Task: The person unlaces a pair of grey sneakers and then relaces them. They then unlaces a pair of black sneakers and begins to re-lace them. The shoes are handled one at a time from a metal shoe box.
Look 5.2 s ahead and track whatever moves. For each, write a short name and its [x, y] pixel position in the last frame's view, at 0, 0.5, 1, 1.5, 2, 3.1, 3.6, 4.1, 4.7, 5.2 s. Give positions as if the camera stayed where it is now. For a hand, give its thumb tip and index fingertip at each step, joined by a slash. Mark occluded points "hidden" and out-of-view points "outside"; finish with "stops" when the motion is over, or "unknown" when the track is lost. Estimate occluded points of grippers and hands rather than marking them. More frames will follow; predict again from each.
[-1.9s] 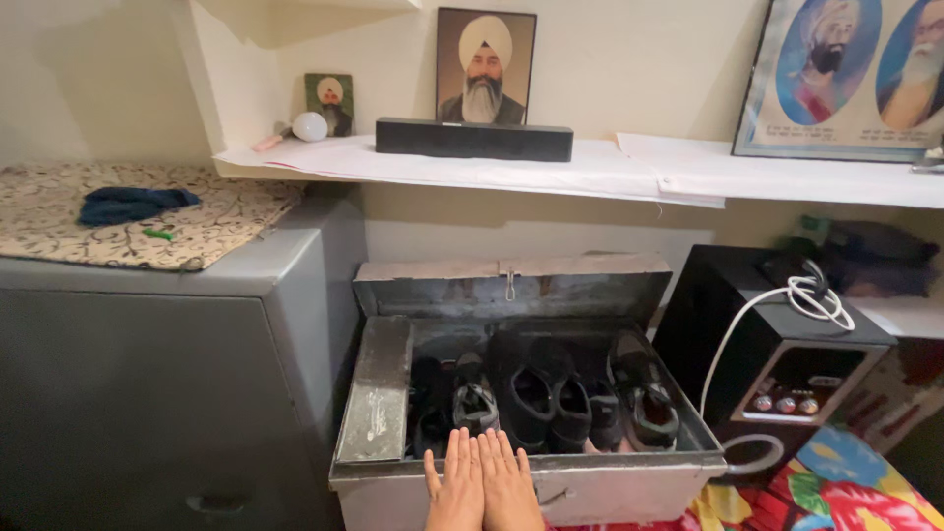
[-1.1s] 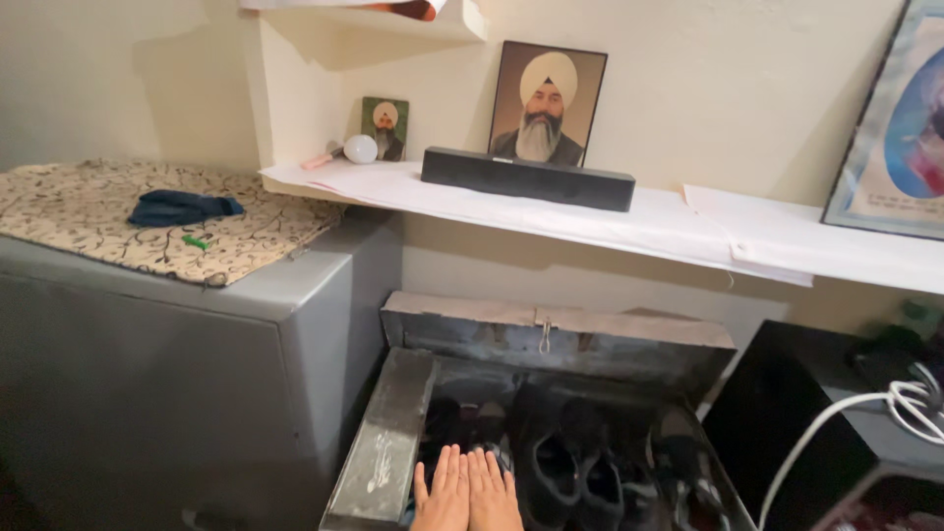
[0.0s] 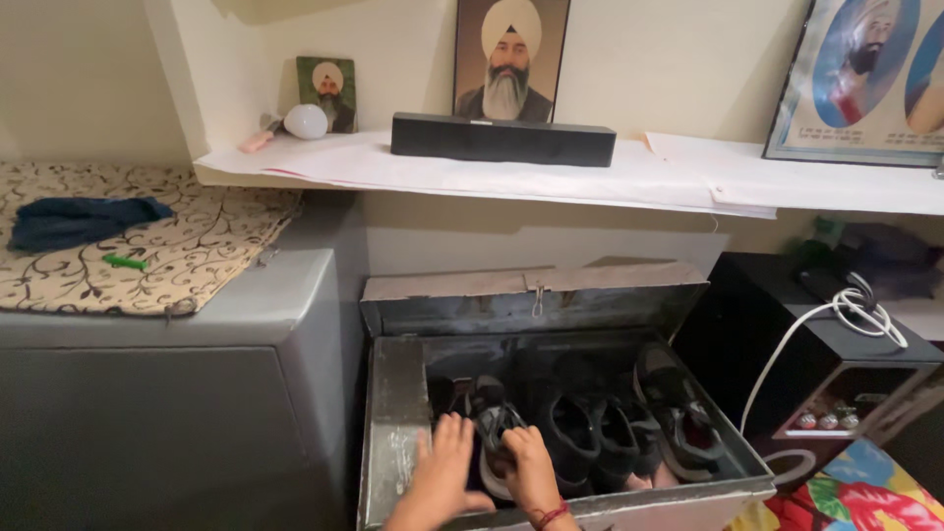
grey sneaker: [496, 432] [411, 454] [414, 479] [421, 476] [424, 484] [412, 482] [415, 486] [421, 485] [423, 489] [416, 480]
black shoelace: [493, 414] [387, 417] [413, 438] [436, 416] [414, 440] [403, 448] [385, 439] [399, 446] [405, 452] [412, 452]
left hand: [479, 500]/[462, 427] [413, 442]/[410, 424] [428, 471]/[414, 439] [438, 493]/[412, 423] [435, 471]/[424, 457] [419, 465]/[406, 442] [416, 466]/[408, 453] [416, 478]/[424, 430] [419, 472]/[409, 456] [403, 461]/[394, 452]
right hand: [499, 463]/[504, 452] [415, 522]/[418, 497] [449, 427]/[447, 444] [484, 381]/[482, 395] [458, 430]/[460, 413] [463, 434]/[468, 445] [424, 465]/[420, 450] [443, 452]/[443, 440] [438, 467]/[451, 461] [463, 461]/[477, 466]

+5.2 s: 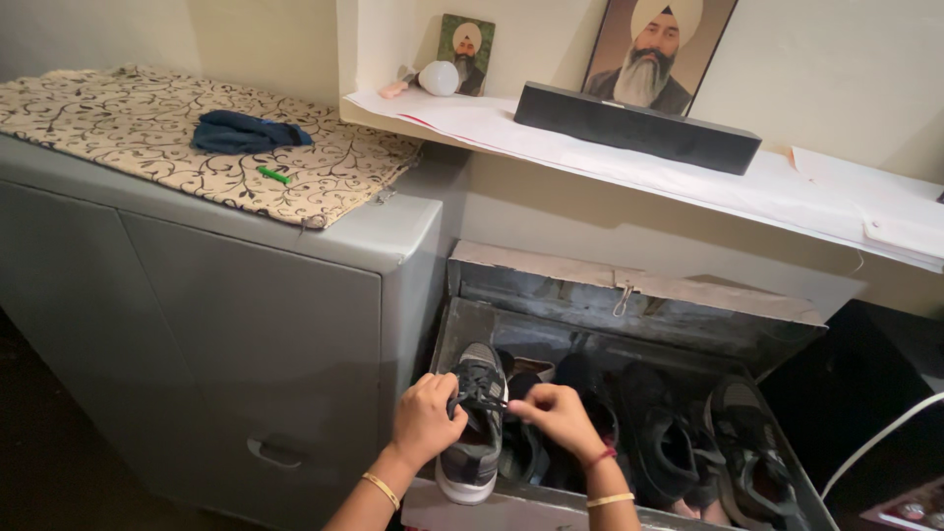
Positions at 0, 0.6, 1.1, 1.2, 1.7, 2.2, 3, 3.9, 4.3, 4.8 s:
black shoelace: [485, 397] [473, 388] [496, 396] [502, 395] [482, 388] [468, 389] [484, 393] [472, 383] [460, 388] [430, 393]
left hand: [459, 405]/[450, 397] [459, 404]/[448, 399] [458, 405]/[447, 403] [458, 405]/[447, 403] [463, 406]/[450, 404] [462, 398]/[451, 403] [464, 402]/[452, 403] [466, 396]/[447, 398] [463, 390]/[432, 405] [397, 358]/[381, 371]
right hand: [513, 408]/[525, 412] [478, 407]/[485, 404] [538, 399]/[546, 395] [553, 397]/[561, 393] [508, 403]/[509, 386] [475, 407]/[479, 404] [554, 385]/[561, 379] [497, 415]/[513, 402] [497, 414]/[511, 400] [488, 412]/[504, 397]

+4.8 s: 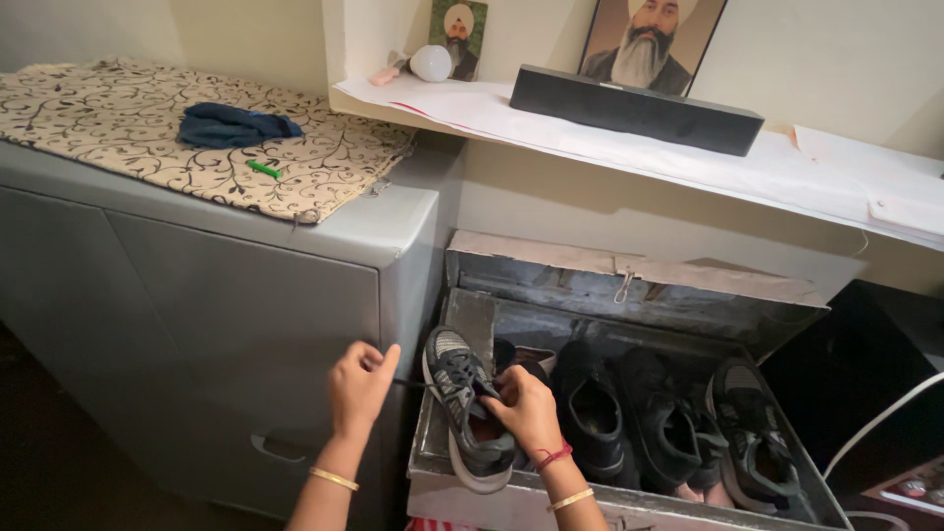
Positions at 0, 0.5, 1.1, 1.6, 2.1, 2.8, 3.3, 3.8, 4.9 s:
black shoelace: [429, 383] [464, 367] [463, 368] [484, 374] [491, 378] [467, 379] [454, 377] [433, 381] [432, 394]
left hand: [395, 349]/[379, 362] [459, 390]/[440, 367] [460, 390]/[446, 391] [456, 392]/[446, 391] [455, 392]/[448, 392] [460, 382]/[453, 377] [447, 376]/[434, 379] [430, 369]/[398, 395] [312, 373]/[265, 391]
right hand: [488, 401]/[503, 386] [496, 383]/[501, 365] [484, 394]/[472, 385] [490, 385]/[508, 384] [566, 351]/[545, 375] [476, 429]/[502, 393] [478, 419]/[501, 385] [491, 408]/[501, 378] [483, 397]/[498, 374]

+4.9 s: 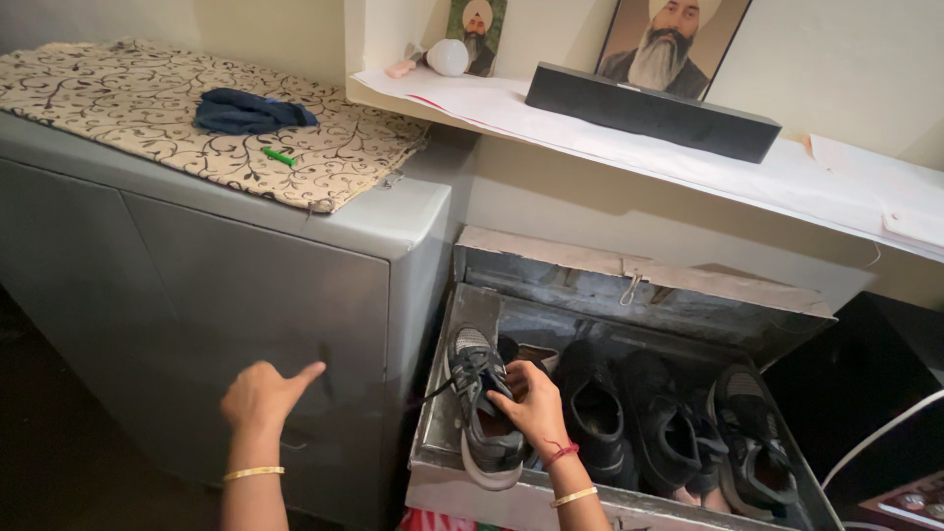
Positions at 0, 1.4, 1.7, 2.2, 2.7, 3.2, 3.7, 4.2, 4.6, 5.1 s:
grey sneaker: [482, 407] [474, 418] [469, 412] [469, 412] [474, 415] [471, 404] [469, 406] [468, 408] [472, 411] [470, 422]
black shoelace: [440, 389] [478, 371] [495, 374] [510, 375] [488, 378] [446, 361] [418, 362] [405, 383] [453, 368] [460, 370]
left hand: [321, 365]/[274, 381] [452, 378]/[444, 368] [446, 374]/[438, 367] [444, 372]/[435, 365] [465, 388]/[468, 376] [438, 357]/[433, 363] [400, 340]/[398, 374] [351, 353]/[327, 387] [454, 383]/[428, 363] [445, 383]/[439, 361]
right hand: [490, 395]/[506, 372] [497, 370]/[495, 372] [541, 364]/[547, 383] [656, 350]/[643, 361] [485, 402]/[508, 379] [500, 393]/[514, 375] [498, 400]/[514, 380] [486, 391]/[507, 374] [477, 388]/[484, 368] [491, 395]/[469, 367]

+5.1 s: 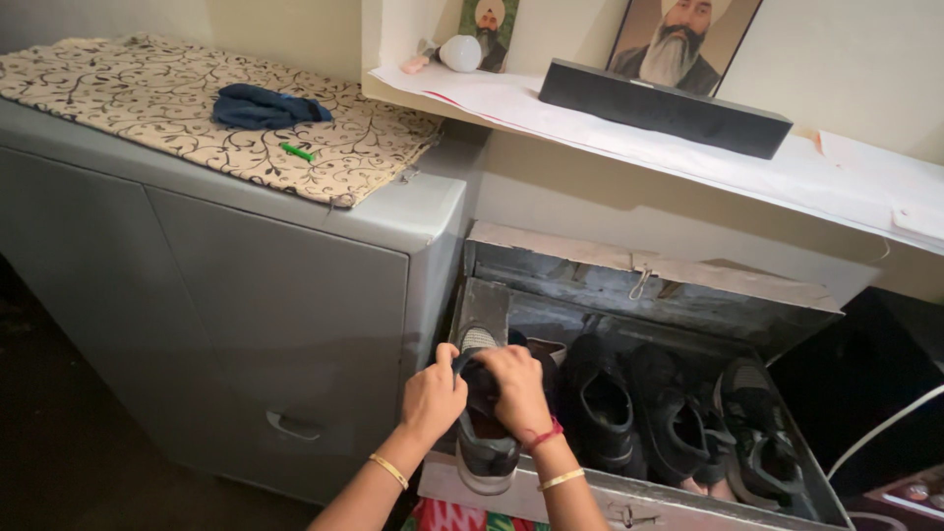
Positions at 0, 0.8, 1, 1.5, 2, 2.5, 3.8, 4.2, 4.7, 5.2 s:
grey sneaker: [481, 413] [486, 407] [483, 409] [478, 408] [483, 406] [488, 410] [485, 398] [491, 399] [484, 397] [491, 383]
black shoelace: [472, 361] [502, 358] [478, 358] [466, 358] [569, 344] hidden [413, 383] [467, 369] [360, 395] [460, 385]
left hand: [457, 375]/[451, 353] [457, 375]/[449, 357] [457, 373]/[448, 355] [454, 373]/[444, 357] [455, 375]/[447, 357] [480, 379]/[484, 361] [308, 370]/[295, 347] [459, 355]/[458, 356] [349, 376]/[345, 373] [450, 366]/[449, 368]
right hand: [502, 387]/[481, 359] [579, 325]/[590, 342] [482, 370]/[487, 349] [471, 355]/[474, 350] [590, 333]/[600, 325] [506, 381]/[512, 349] [508, 379]/[518, 343] [510, 377]/[512, 365] [508, 378]/[511, 369] [493, 365]/[474, 393]

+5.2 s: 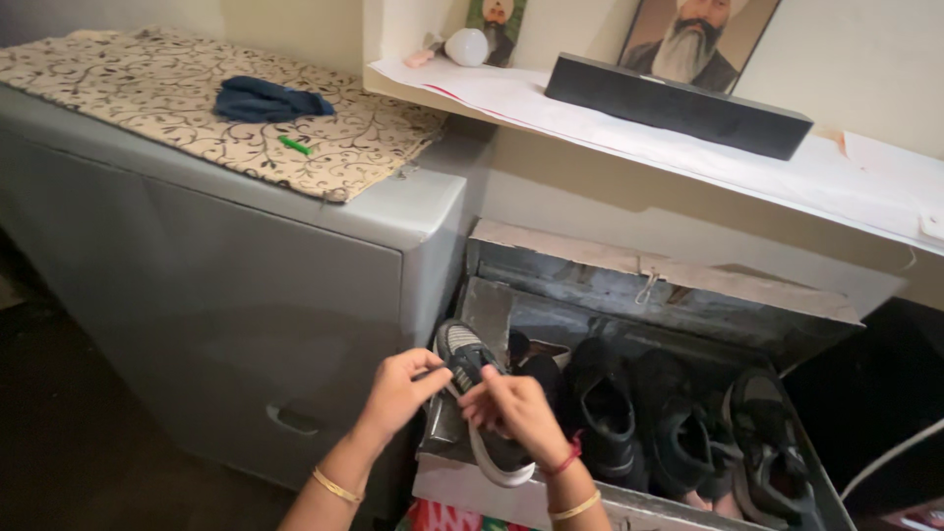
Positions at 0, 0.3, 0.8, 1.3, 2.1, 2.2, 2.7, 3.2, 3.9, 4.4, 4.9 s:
grey sneaker: [476, 395] [476, 395] [476, 395] [468, 420] [461, 419] [461, 419] [456, 419] [462, 424] stops
black shoelace: [456, 391] [491, 417] [527, 497] [512, 488] [530, 485] [528, 486] [523, 480] [522, 469] [500, 430] [496, 456] [500, 449]
left hand: [446, 372]/[445, 373] [500, 436]/[490, 432] [518, 410]/[485, 411] [466, 371]/[465, 361] [478, 373]/[492, 368] [478, 371]/[483, 371] [483, 377]/[486, 371] [489, 380]/[489, 370] [481, 342]/[475, 341] [442, 302]/[436, 303] [488, 356]/[477, 336]
right hand: [490, 372]/[471, 400] [501, 378]/[492, 393] [538, 389]/[563, 397] [487, 418]/[495, 408] [510, 388]/[511, 379] [507, 385]/[507, 383] [501, 379]/[500, 378] [502, 377]/[508, 379] [500, 380]/[504, 365] [490, 373]/[500, 342] [526, 345]/[510, 349]

